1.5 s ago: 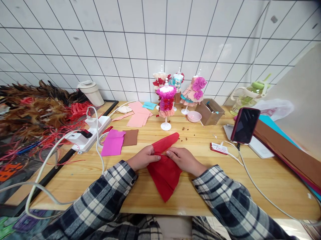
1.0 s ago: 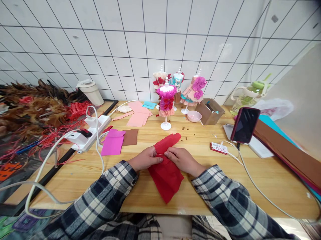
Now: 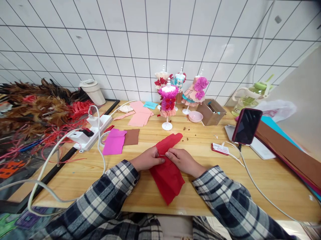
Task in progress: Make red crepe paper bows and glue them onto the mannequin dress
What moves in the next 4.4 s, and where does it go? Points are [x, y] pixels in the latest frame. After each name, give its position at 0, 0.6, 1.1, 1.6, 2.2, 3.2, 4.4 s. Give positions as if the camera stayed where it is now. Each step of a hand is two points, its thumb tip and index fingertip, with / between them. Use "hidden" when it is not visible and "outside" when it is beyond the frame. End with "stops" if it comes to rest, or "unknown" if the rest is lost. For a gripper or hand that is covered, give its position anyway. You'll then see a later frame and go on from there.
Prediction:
large red crepe paper sheet: [167, 178] [167, 179] [148, 184] [127, 139] [121, 138] stops
black thread snips: [164, 155] [163, 156] [181, 149] [180, 149] [188, 148] [194, 146] [190, 144]
left hand: [168, 161]/[174, 148] [168, 163]/[173, 156] [158, 166]/[166, 163] [127, 122]/[124, 116] [160, 162]/[164, 146] [166, 162]/[166, 146] [155, 150]/[157, 146]
right hand: [165, 154]/[169, 160] [166, 154]/[171, 161] [176, 153]/[176, 149] [177, 152]/[172, 148] [180, 150]/[179, 143] [185, 152]/[184, 140] [230, 152]/[231, 155]

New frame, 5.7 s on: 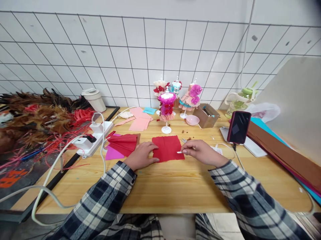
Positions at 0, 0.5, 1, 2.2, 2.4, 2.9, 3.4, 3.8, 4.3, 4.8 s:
white double-sided tape strip: [180, 152] [177, 138] [176, 140] [181, 138] [179, 138] [179, 140] [182, 140] [183, 140] [181, 145] [178, 146]
left hand: [159, 161]/[159, 149] [160, 167]/[159, 151] [157, 155]/[157, 157] [154, 151]/[156, 149] [154, 150]/[156, 145] [169, 166]/[174, 152] [171, 170]/[172, 152] stops
right hand: [184, 149]/[181, 151] [178, 159]/[176, 137] [179, 158]/[175, 138] [182, 151]/[181, 135] [180, 149]/[180, 135] [178, 148]/[178, 135] [182, 149]/[181, 137] [181, 151]/[181, 135] [182, 160]/[183, 142] [178, 164]/[177, 147]

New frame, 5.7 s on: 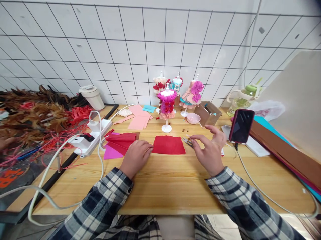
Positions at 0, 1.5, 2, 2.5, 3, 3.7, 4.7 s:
small red crepe paper rectangle: [169, 145] [169, 144] [166, 144] [166, 144] [166, 145] [165, 149] [162, 149]
white double-sided tape strip: hidden [154, 146] [157, 147] [159, 148] [160, 149] [158, 152] [155, 151]
left hand: [153, 149]/[153, 147] [158, 156]/[158, 149] [159, 160]/[159, 150] [160, 160]/[161, 151] [158, 156]/[158, 150] [156, 151]/[158, 145] [207, 160]/[210, 167]
right hand: [193, 141]/[192, 137] [159, 147]/[159, 152] [162, 147]/[161, 148] [166, 148]/[167, 143] [188, 138]/[189, 135] [242, 152]/[240, 151] [214, 165]/[217, 167]

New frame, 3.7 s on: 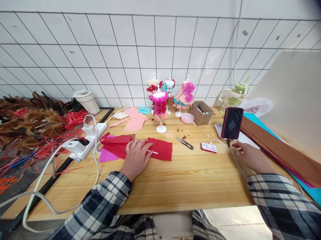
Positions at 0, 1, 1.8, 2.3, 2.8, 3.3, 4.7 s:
small red crepe paper rectangle: [159, 149] [153, 147] stops
white double-sided tape strip: hidden [206, 154] [198, 161] [200, 161] [194, 165] [197, 159] [180, 153]
left hand: [151, 152]/[153, 145] [199, 157]/[203, 164] [191, 168]/[193, 170] [189, 162]/[189, 158] [188, 164]/[188, 165] [190, 163]/[188, 154] [187, 157]/[190, 160]
right hand: [235, 148]/[233, 148] [207, 162]/[210, 164] [203, 160]/[202, 158] [199, 163]/[198, 163] [198, 162]/[196, 162] [199, 160]/[198, 161] [215, 167]/[207, 166]

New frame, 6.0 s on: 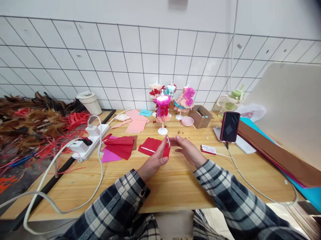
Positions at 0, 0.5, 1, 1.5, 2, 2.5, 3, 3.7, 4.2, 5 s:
small red crepe paper rectangle: [153, 147] [153, 147] [160, 149] [161, 149] [161, 149] [159, 147] [160, 149] [160, 148] [164, 145] [163, 144]
white double-sided tape strip: [147, 149] [147, 149] [154, 153] [156, 154] [156, 154] [152, 152] [147, 151] hidden hidden [156, 145]
white double-sided tape strip: [168, 141] [169, 140] [166, 150] [165, 155] [162, 154] [164, 154] [169, 155] [167, 155] [168, 150] [168, 147]
left hand: [168, 157]/[168, 137] [165, 152]/[163, 136] [155, 153]/[154, 153] [156, 154]/[155, 153] [156, 154]/[157, 152] [162, 159]/[164, 159] [162, 160]/[164, 158] [159, 156]/[162, 156] [158, 151]/[162, 149] [150, 140]/[153, 147]
right hand: [177, 136]/[170, 138] [170, 141]/[170, 143] [166, 149]/[169, 153] [166, 153]/[169, 156] [165, 153]/[168, 156] [167, 153]/[170, 155] [170, 151]/[176, 153] [173, 150]/[174, 147] [169, 141]/[175, 135] [173, 146]/[173, 128]

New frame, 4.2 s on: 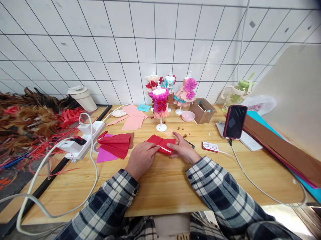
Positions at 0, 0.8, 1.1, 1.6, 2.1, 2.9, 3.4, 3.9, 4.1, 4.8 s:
white double-sided tape strip: [166, 149] [166, 147] [167, 146] [171, 143] [173, 142] hidden hidden hidden hidden hidden
left hand: [155, 151]/[160, 148] [146, 139]/[150, 146] [147, 144]/[147, 144] [149, 145]/[148, 145] [150, 146]/[150, 147] [160, 148]/[162, 151] [160, 150]/[160, 156] [160, 150]/[160, 155] [160, 149]/[161, 152] [160, 151]/[158, 156]
right hand: [167, 141]/[174, 133] [171, 147]/[172, 126] [174, 146]/[172, 126] [178, 144]/[177, 125] [179, 140]/[180, 124] [162, 149]/[161, 149] [162, 151]/[162, 152] [163, 149]/[161, 150] [162, 148]/[160, 147] [162, 151]/[160, 151]

